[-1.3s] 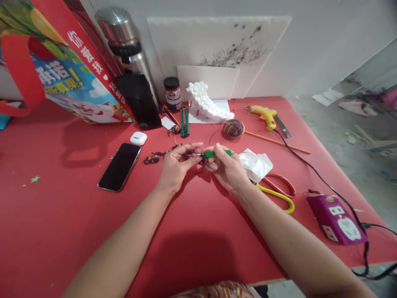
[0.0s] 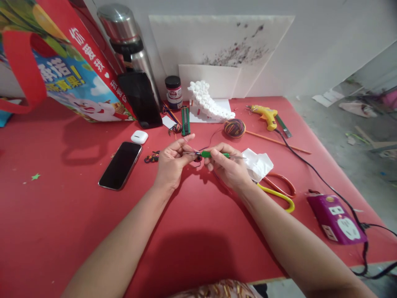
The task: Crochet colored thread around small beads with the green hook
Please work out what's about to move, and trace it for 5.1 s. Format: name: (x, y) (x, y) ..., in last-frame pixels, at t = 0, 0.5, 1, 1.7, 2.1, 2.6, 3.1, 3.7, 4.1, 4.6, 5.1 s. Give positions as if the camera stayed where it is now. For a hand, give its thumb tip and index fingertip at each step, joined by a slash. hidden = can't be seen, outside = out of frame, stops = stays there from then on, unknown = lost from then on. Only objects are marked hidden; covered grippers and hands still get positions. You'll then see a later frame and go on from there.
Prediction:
green crochet hook: (213, 155) (216, 152) (215, 153) (216, 156) (218, 154) (219, 154) (221, 153) (223, 154) (225, 154) (226, 153) (219, 150)
left hand: (203, 155)/(196, 138) (204, 153)/(198, 140) (204, 154)/(194, 137) (201, 153)/(195, 137) (197, 152)/(192, 135) (197, 152)/(191, 135) (196, 151)/(191, 133) (195, 152)/(192, 133) (194, 155)/(193, 134) (195, 159)/(197, 139) (201, 151)/(193, 131)
right hand: (212, 150)/(210, 156) (215, 145)/(209, 146) (213, 146)/(208, 148) (211, 151)/(203, 148) (213, 150)/(206, 146) (214, 150)/(207, 148) (215, 149)/(209, 147) (217, 149)/(211, 149) (218, 150)/(213, 150) (222, 148)/(215, 149) (220, 141)/(212, 144)

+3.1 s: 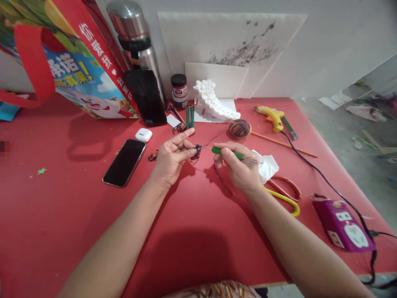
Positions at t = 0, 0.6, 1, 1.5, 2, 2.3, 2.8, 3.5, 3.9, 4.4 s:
multicolored crocheted bead strand: (197, 151) (196, 152) (195, 154) (196, 157) (203, 150) (201, 150) (206, 151) (205, 156) (205, 159) (204, 150)
left hand: (201, 150)/(196, 132) (200, 151)/(197, 132) (199, 154)/(198, 133) (200, 158)/(202, 138) (206, 150)/(198, 129) (207, 149)/(197, 129) (209, 149)/(202, 130) (212, 161)/(210, 131) (211, 165)/(211, 134) (207, 151)/(200, 131)
right hand: (221, 148)/(214, 147) (223, 149)/(216, 148) (224, 150)/(218, 149) (229, 148)/(221, 149) (227, 141)/(218, 144) (224, 142)/(216, 146) (225, 143)/(217, 143) (221, 147)/(216, 148) (212, 155)/(209, 152) (216, 149)/(209, 146)

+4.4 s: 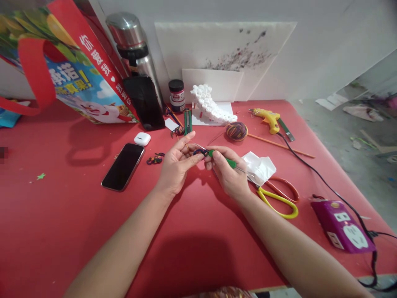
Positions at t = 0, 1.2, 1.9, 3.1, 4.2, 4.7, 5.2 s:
left hand: (204, 154)/(197, 134) (204, 156)/(195, 135) (205, 155)/(195, 132) (206, 155)/(198, 136) (208, 156)/(195, 135) (211, 158)/(196, 137) (202, 153)/(189, 131)
right hand: (213, 152)/(206, 150) (217, 151)/(210, 147) (216, 152)/(210, 151) (208, 157)/(213, 155) (208, 157)/(212, 154) (209, 156)/(213, 154) (212, 155)/(211, 151)

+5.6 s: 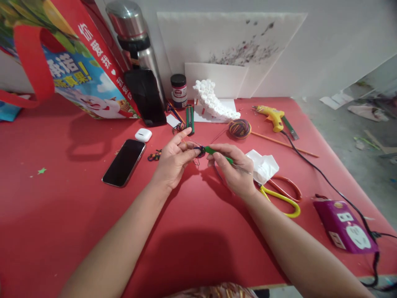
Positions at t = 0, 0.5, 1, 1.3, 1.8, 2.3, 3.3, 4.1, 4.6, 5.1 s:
green crochet hook: (219, 156) (219, 152) (232, 159) (234, 157) (235, 155) (232, 154) (222, 155) (239, 158) (238, 157) (215, 169)
multicolored crocheted bead strand: (200, 151) (202, 151) (208, 165) (205, 163) (203, 160) (205, 159) (203, 151) (208, 168) (204, 163) (196, 153)
left hand: (202, 150)/(192, 130) (205, 151)/(196, 129) (210, 165)/(210, 134) (208, 164)/(207, 132) (206, 160)/(203, 131) (209, 160)/(202, 129) (205, 151)/(187, 121) (211, 169)/(208, 131) (208, 163)/(202, 129) (197, 152)/(196, 136)
right hand: (213, 154)/(209, 149) (217, 150)/(211, 144) (231, 147)/(225, 156) (233, 146)/(226, 154) (233, 143)/(227, 151) (232, 143)/(225, 152) (218, 151)/(209, 149) (241, 140)/(228, 157) (240, 140)/(227, 154) (203, 171)/(196, 157)

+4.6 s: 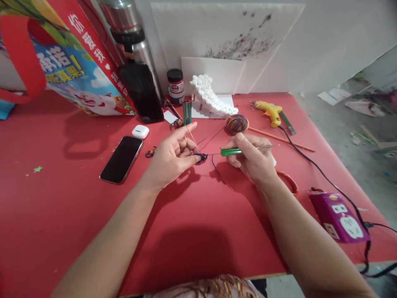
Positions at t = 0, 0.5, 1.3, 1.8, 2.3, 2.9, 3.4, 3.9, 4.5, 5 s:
green crochet hook: (234, 151) (212, 164) (222, 162) (230, 154) (225, 155) (218, 147) (215, 151) (217, 147) stops
multicolored crocheted bead strand: (201, 158) (194, 149) (191, 149) (195, 159) (198, 158) (199, 147) (197, 151) (199, 148) (201, 151) (201, 147)
left hand: (205, 158)/(199, 125) (193, 147)/(193, 132) (194, 148)/(193, 117) (198, 159)/(204, 126) (203, 158)/(206, 129) (204, 149)/(196, 126) (202, 148)/(196, 125) (201, 146)/(194, 128) (203, 147)/(197, 124) (201, 145)/(192, 122)
right hand: (236, 134)/(224, 149) (200, 166)/(193, 152) (210, 155)/(202, 158) (218, 148)/(217, 156) (220, 148)/(216, 152) (219, 141)/(212, 143) (216, 147)/(209, 146) (215, 141)/(209, 140) (219, 143)/(213, 145) (219, 139)/(212, 142)

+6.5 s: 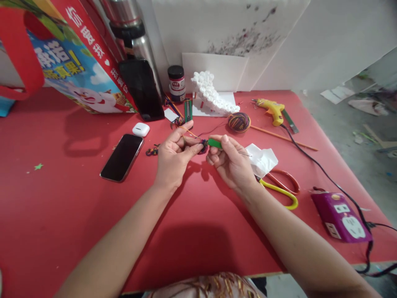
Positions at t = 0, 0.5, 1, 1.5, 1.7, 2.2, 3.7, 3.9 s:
green crochet hook: (219, 145) (217, 148) (220, 148) (224, 147) (225, 146) (229, 145) (220, 144) (219, 145)
multicolored crocheted bead strand: (203, 147) (202, 148) (199, 147) (195, 145) (195, 145) (194, 146) (205, 148) (204, 146)
left hand: (207, 146)/(196, 123) (205, 145)/(187, 121) (204, 146)/(192, 123) (199, 144)/(190, 121) (198, 144)/(190, 120) (198, 144)/(190, 119) (208, 147)/(199, 123) (208, 146)/(198, 121)
right hand: (222, 134)/(212, 138) (216, 142)/(208, 141) (220, 145)/(209, 140) (225, 141)/(213, 138) (225, 140)/(214, 138) (228, 140)/(217, 140) (227, 133)/(213, 138) (222, 135)/(211, 139)

